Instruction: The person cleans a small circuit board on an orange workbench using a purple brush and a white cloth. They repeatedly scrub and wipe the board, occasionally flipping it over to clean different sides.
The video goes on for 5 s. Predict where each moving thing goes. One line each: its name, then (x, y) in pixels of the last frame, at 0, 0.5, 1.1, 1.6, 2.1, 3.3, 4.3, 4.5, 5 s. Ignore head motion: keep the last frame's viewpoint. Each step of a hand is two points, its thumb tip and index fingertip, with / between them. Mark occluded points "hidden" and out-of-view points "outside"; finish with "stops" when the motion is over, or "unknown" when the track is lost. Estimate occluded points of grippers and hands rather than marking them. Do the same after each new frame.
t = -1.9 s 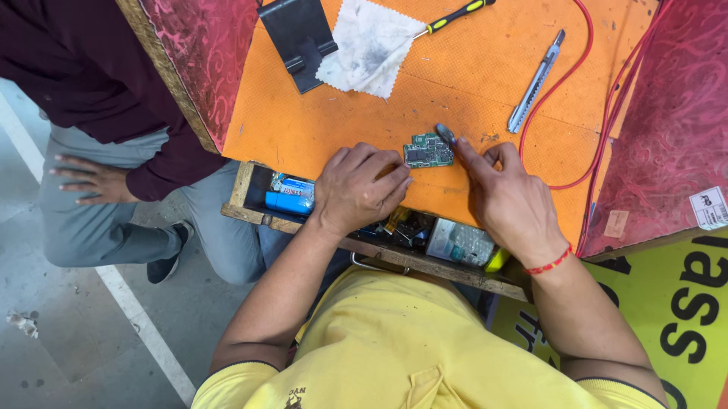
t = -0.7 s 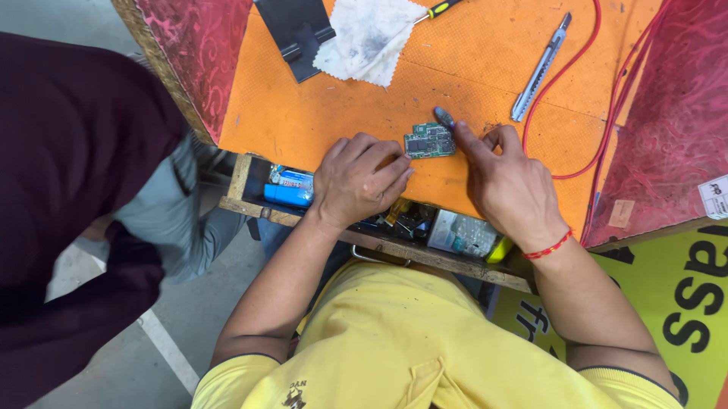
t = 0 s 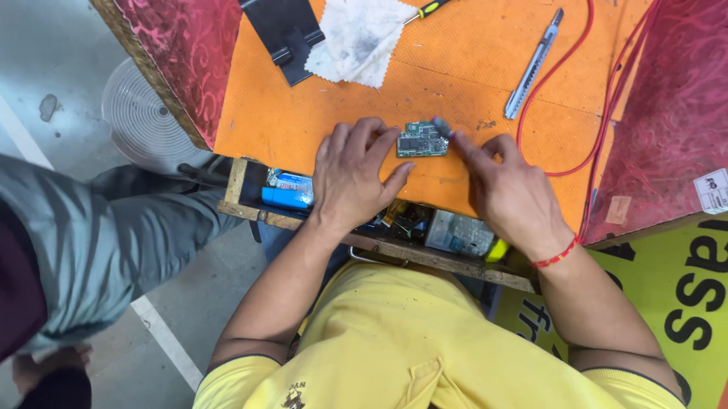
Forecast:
small green circuit board: (422, 141) (426, 145) (436, 142) (438, 147) (436, 146) (429, 144) stops
purple brush: (446, 132) (443, 132) (438, 151) (445, 148) (447, 143) (441, 144) (439, 129) (431, 151) (427, 152)
left hand: (407, 169)/(396, 134) (412, 165)/(397, 140) (414, 182)/(412, 171) (419, 182)/(415, 176) (417, 181)/(413, 174) (412, 177)/(408, 171) stops
right hand: (474, 176)/(456, 137) (475, 181)/(455, 139) (473, 192)/(446, 154) (471, 189)/(450, 149) (475, 190)/(454, 146) (466, 185)/(446, 146) (471, 171)/(450, 139) (460, 190)/(436, 153) (458, 192)/(434, 153)

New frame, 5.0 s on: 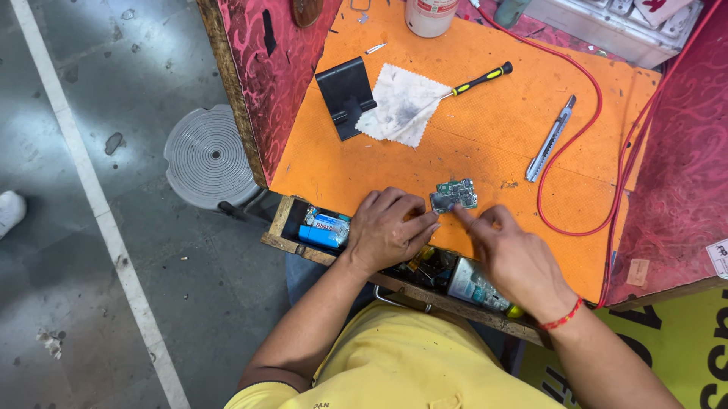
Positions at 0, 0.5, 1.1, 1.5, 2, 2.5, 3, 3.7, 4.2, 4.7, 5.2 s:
purple brush: (452, 206) (449, 206) (467, 181) (449, 204) (459, 201) (463, 203) (472, 191) (470, 198) (465, 185) (453, 189) (470, 191)
left hand: (436, 226)/(433, 219) (435, 226)/(433, 218) (436, 227)/(433, 220) (436, 227)/(434, 221) (435, 228)/(433, 221) (441, 223)/(433, 198) (437, 219)/(430, 195) (438, 221)/(428, 197) (436, 221)/(412, 224) (412, 222)/(413, 222) (430, 220)/(424, 201)
right hand: (480, 244)/(458, 206) (479, 243)/(457, 207) (490, 225)/(476, 191) (476, 237)/(455, 202) (485, 241)/(466, 203) (489, 246)/(469, 208) (499, 234)/(484, 199) (497, 236)/(479, 201) (492, 226)/(473, 192) (479, 226)/(462, 195) (495, 232)/(479, 197)

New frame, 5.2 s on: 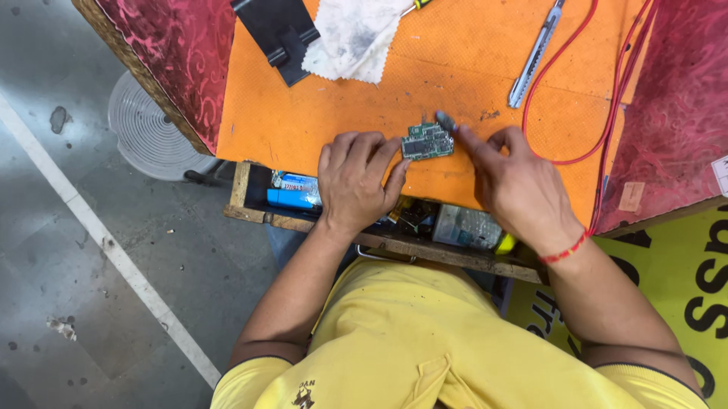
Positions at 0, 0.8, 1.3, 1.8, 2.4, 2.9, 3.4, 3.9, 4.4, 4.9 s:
purple brush: (449, 125) (428, 152) (422, 155) (423, 151) (441, 142) (435, 154) (426, 164) (412, 154) (433, 145) (433, 146)
left hand: (406, 164)/(397, 143) (409, 164)/(399, 144) (404, 163)/(392, 149) (402, 174)/(403, 167) stops
right hand: (480, 169)/(459, 131) (466, 186)/(439, 151) (463, 197)/(431, 152) (461, 189)/(432, 152) (481, 176)/(450, 144) (474, 185)/(443, 156) (468, 194)/(434, 161) (454, 178)/(422, 150) (468, 179)/(440, 147) (469, 184)/(441, 148)

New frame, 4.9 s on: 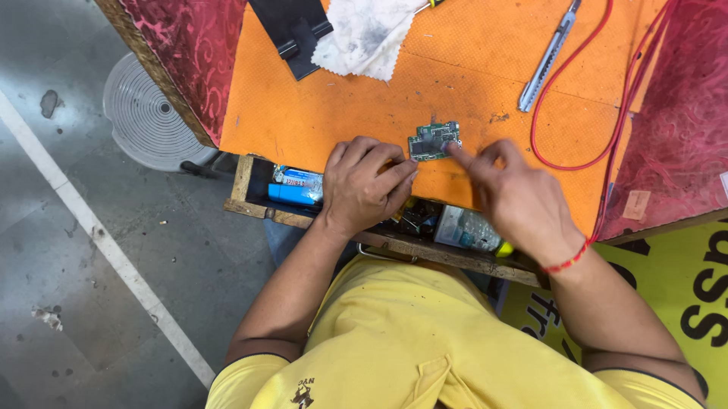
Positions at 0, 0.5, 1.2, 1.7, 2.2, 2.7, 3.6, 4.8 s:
purple brush: (446, 144) (445, 141) (438, 155) (438, 150) (446, 135) (447, 146) (448, 129) (457, 125)
right hand: (480, 184)/(453, 147) (477, 187)/(453, 146) (460, 200)/(443, 159) (471, 194)/(444, 152) (479, 186)/(456, 141) (479, 184)/(452, 142) (481, 177)/(462, 139) (486, 169)/(466, 133)

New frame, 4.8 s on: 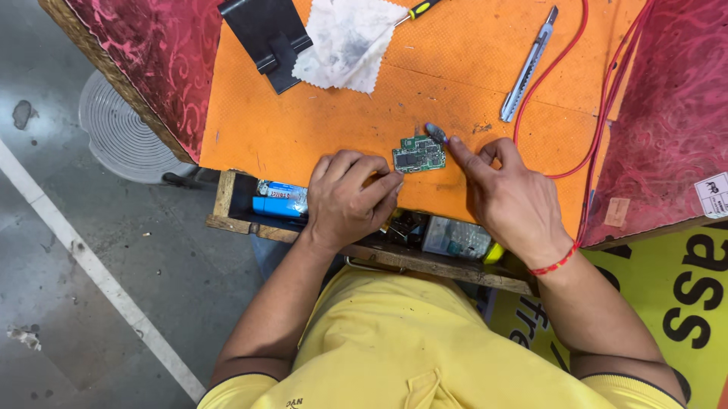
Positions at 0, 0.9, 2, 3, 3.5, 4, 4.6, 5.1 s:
purple brush: (440, 136) (435, 156) (414, 165) (397, 167) (410, 164) (406, 164) (427, 133) (428, 131)
left hand: (396, 185)/(398, 178) (396, 182)/(396, 175) (405, 175)/(383, 147) (397, 185)/(394, 178) stops
right hand: (471, 179)/(450, 144) (461, 196)/(442, 153) (459, 205)/(426, 168) (434, 200)/(404, 163) (446, 205)/(418, 163) (443, 203)/(416, 163) (459, 179)/(439, 141) (467, 182)/(443, 142)

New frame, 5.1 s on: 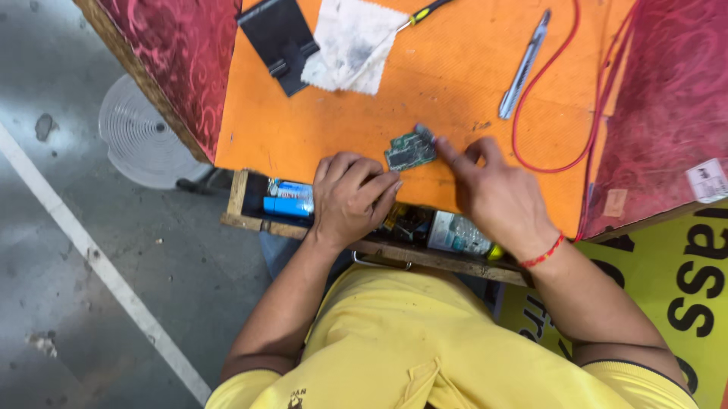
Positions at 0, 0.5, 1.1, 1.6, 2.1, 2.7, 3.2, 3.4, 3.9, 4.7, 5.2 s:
purple brush: (428, 135) (430, 138) (415, 167) (411, 169) (409, 162) (419, 153) (409, 150) (397, 165) (418, 163) (423, 139) (429, 137)
left hand: (396, 188)/(393, 184) (403, 189)/(400, 184) (403, 189)/(400, 182) (403, 188)/(399, 179) (401, 185)/(398, 178) (400, 186)/(396, 180) (399, 187)/(394, 183) (398, 187)/(394, 182) (396, 187)/(391, 183) (391, 175)/(376, 153) (396, 179)/(384, 158)
right hand: (467, 183)/(442, 146) (465, 183)/(442, 146) (450, 208)/(422, 167) (446, 207)/(418, 165) (446, 195)/(418, 160) (452, 188)/(426, 153) (448, 185)/(419, 152) (438, 192)/(408, 163) (455, 201)/(423, 164) (452, 177)/(435, 143) (461, 185)/(442, 144)

